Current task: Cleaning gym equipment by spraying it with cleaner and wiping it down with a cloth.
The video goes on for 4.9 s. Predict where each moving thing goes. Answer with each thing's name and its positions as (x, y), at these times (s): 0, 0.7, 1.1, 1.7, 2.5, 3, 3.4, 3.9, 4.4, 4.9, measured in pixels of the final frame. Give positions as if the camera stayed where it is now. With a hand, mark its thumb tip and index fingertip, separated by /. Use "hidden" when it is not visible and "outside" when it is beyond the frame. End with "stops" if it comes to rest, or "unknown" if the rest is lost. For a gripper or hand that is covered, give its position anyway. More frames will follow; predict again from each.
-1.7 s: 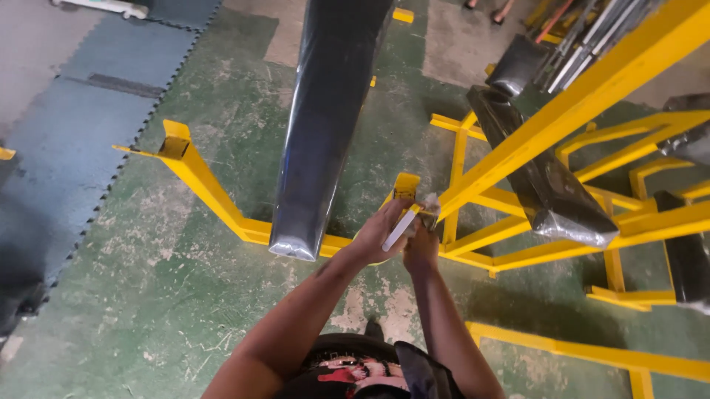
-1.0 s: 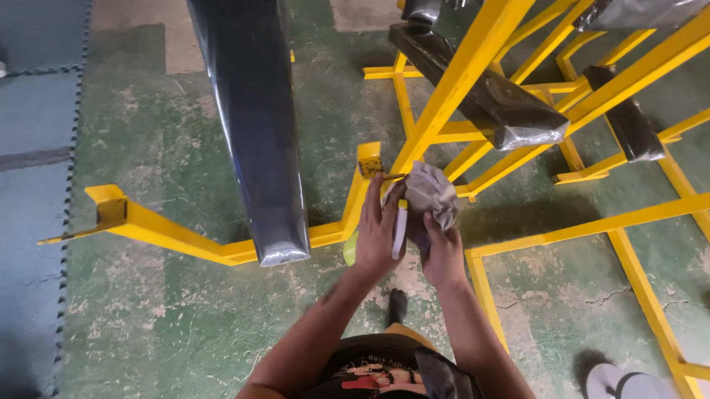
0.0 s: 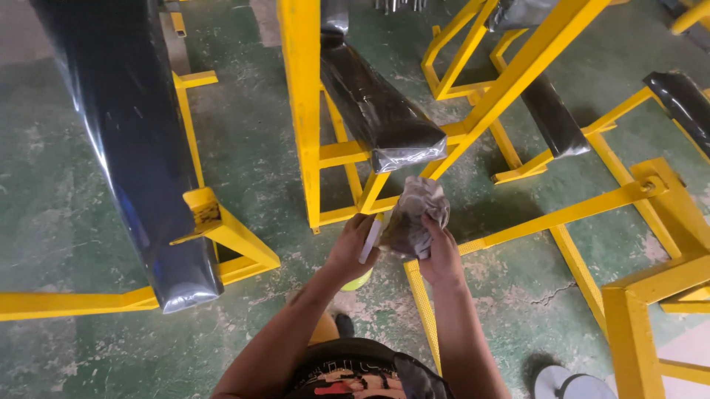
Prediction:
green spray bottle with white and yellow nozzle: (366, 250) (385, 169) (384, 168) (379, 167) (384, 165) stops
crumpled grey cleaning cloth: (416, 215) (417, 134) (413, 125) (415, 123) (396, 111) (384, 100) (391, 100) (414, 129) (391, 115) (355, 99)
left hand: (376, 248)/(375, 215) (392, 170)/(398, 149) (394, 172)/(402, 145) (389, 169)/(397, 148) (391, 167)/(394, 149) (394, 163)/(397, 149) stops
right hand: (427, 218)/(416, 208) (397, 161)/(403, 137) (405, 139)/(407, 112) (410, 133)/(410, 127) (389, 124)/(385, 108) (374, 106)/(370, 95) (390, 106)/(386, 103) (410, 153)/(404, 143) (389, 125)/(383, 117) (351, 104)/(343, 98)

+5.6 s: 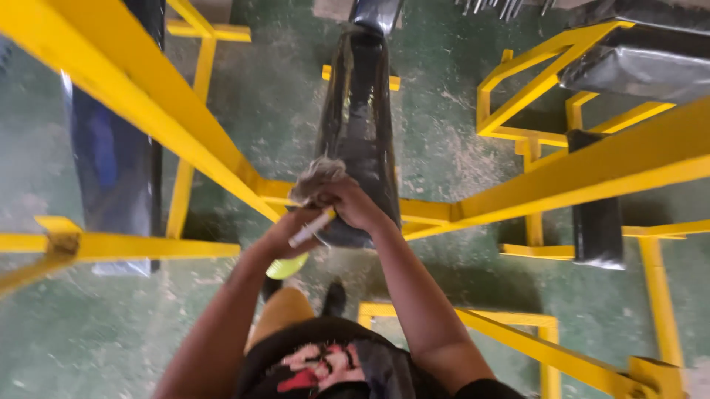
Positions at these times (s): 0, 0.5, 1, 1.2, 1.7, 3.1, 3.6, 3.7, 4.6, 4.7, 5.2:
green spray bottle with white and yellow nozzle: (302, 239) (301, 249) (305, 243) (303, 241) (305, 238) (305, 323) (390, 368) (413, 388) outside outside outside
crumpled grey cleaning cloth: (318, 181) (370, 205) (382, 161) (391, 173) (398, 208) (338, 323) (415, 373) (437, 391) outside outside outside
left hand: (318, 245)/(326, 222) (314, 251)/(325, 221) (319, 245)/(329, 221) (317, 242)/(323, 226) (316, 243)/(322, 227) (304, 337)/(334, 307) (389, 379)/(413, 353) (411, 398)/(436, 377) outside outside outside
right hand: (328, 203)/(317, 196) (381, 224)/(379, 211) (385, 176)/(394, 154) (396, 189)/(400, 176) (399, 226)/(406, 213) (313, 335)/(338, 322) (430, 384)/(422, 365) outside/(445, 384) outside outside outside

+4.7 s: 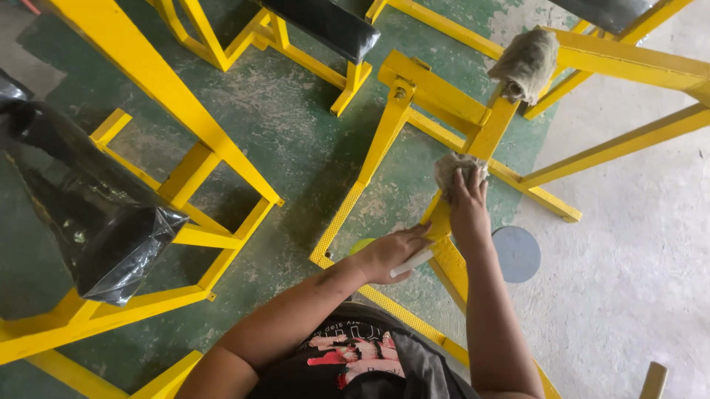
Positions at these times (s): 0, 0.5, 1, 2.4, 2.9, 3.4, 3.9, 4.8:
green spray bottle with white and yellow nozzle: (399, 262) (404, 257) (374, 252) (379, 96) (397, 99) (393, 105) (396, 107) (377, 69)
crumpled grey cleaning cloth: (458, 173) (471, 157) (423, 224) (441, 79) (449, 73) (447, 69) (444, 69) (435, 79)
left hand: (410, 267)/(431, 239) (408, 268)/(428, 240) (385, 257)/(406, 231) (392, 94)/(400, 78) (415, 98)/(423, 91) (408, 108)/(419, 97) (410, 109)/(425, 91) (392, 72)/(407, 62)
right hand: (454, 196)/(456, 170) (459, 181)/(463, 161) (440, 244)/(431, 229) (441, 71)/(446, 88) (454, 70)/(458, 83) (452, 65)/(456, 78) (448, 69)/(452, 81) (436, 72)/(440, 89)

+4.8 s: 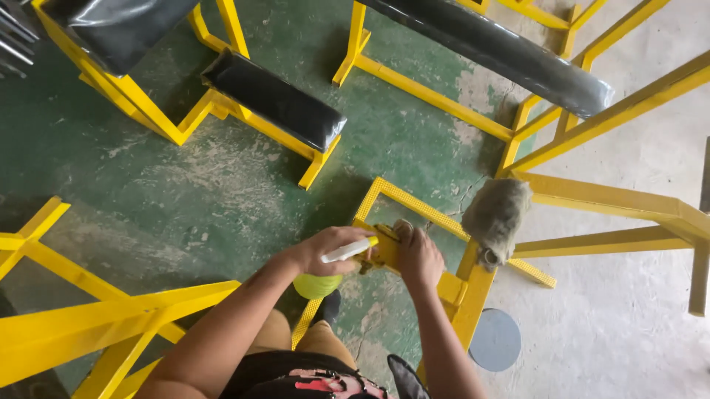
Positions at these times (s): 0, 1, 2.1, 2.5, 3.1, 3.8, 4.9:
green spray bottle with white and yellow nozzle: (335, 262) (354, 213) (350, 216) (348, 217) (347, 211) (326, 92) (330, 23)
crumpled grey cleaning cloth: (404, 231) (391, 216) (391, 221) (419, 242) (401, 242) (345, 108) (361, 31)
left hand: (353, 266)/(370, 252) (355, 224)/(381, 213) (358, 236)/(382, 217) (359, 237)/(371, 219) (354, 232)/(375, 212) (325, 101)/(347, 89) (334, 28)/(343, 16)
right hand: (404, 227)/(410, 238) (400, 214)/(398, 217) (413, 223)/(407, 232) (420, 238)/(417, 248) (410, 239)/(412, 252) (371, 112)/(355, 105) (372, 32)/(374, 23)

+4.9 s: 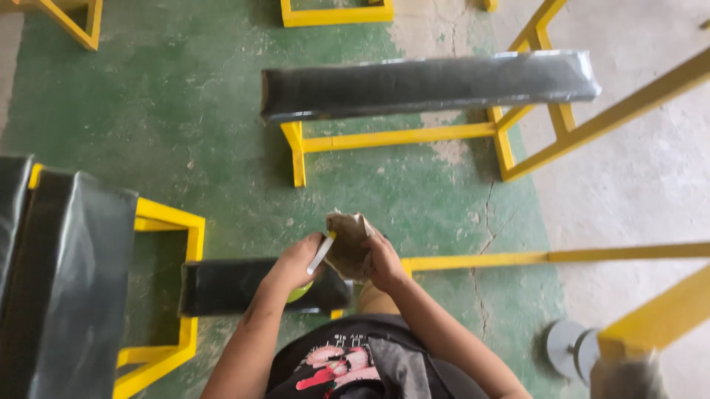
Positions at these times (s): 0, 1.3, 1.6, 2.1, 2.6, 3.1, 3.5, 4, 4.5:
green spray bottle with white and yellow nozzle: (314, 264) (381, 143) (381, 128) (371, 73) (380, 47) (436, 36) (466, 33) (462, 33) (470, 39)
crumpled grey cleaning cloth: (349, 244) (406, 130) (408, 113) (400, 66) (408, 52) (446, 71) (568, 53) (454, 51) (582, 60)
left hand: (322, 265)/(322, 244) (385, 153)/(381, 134) (386, 136)/(388, 110) (376, 81)/(385, 63) (386, 51)/(393, 34) (440, 39)/(444, 21) (473, 37)/(469, 23) (463, 39)/(465, 24) (471, 46)/(479, 33)
right hand: (364, 241)/(355, 221) (418, 120)/(399, 129) (422, 105)/(402, 113) (412, 59)/(395, 66) (422, 45)/(403, 52) (459, 64)/(449, 73) (558, 58)/(565, 46) (455, 62)/(444, 47) (577, 72)/(577, 61)

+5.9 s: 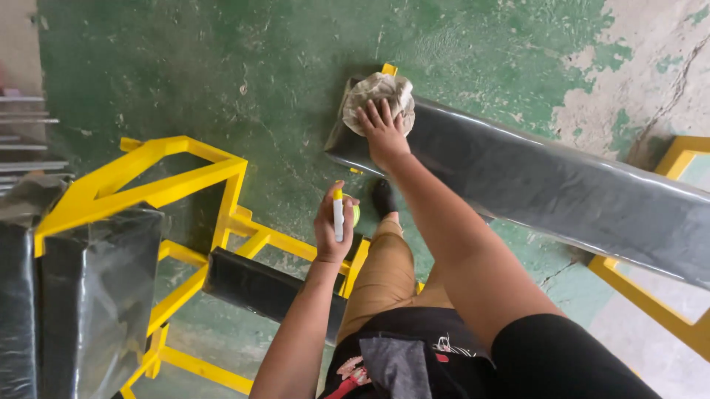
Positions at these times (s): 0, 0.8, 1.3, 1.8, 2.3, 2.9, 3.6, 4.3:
green spray bottle with white and yellow nozzle: (341, 214) (530, 201) (541, 198) (344, 197) (331, 213) (518, 261) (470, 280) (269, 264)
crumpled grey cleaning cloth: (378, 104) (687, 188) (701, 236) (415, 145) (350, 148) (600, 237) (532, 274) (265, 233)
left hand: (349, 203)/(342, 184) (543, 193)/(543, 172) (549, 196)/(559, 176) (355, 193)/(358, 172) (343, 207)/(342, 189) (530, 267)/(542, 246) (482, 282)/(499, 253) (280, 262)/(279, 240)
right hand: (374, 136)/(359, 109) (682, 216)/(682, 184) (653, 244)/(694, 225) (405, 183)/(401, 147) (362, 180)/(349, 169) (598, 272)/(586, 256) (567, 296)/(546, 248) (277, 246)/(267, 233)

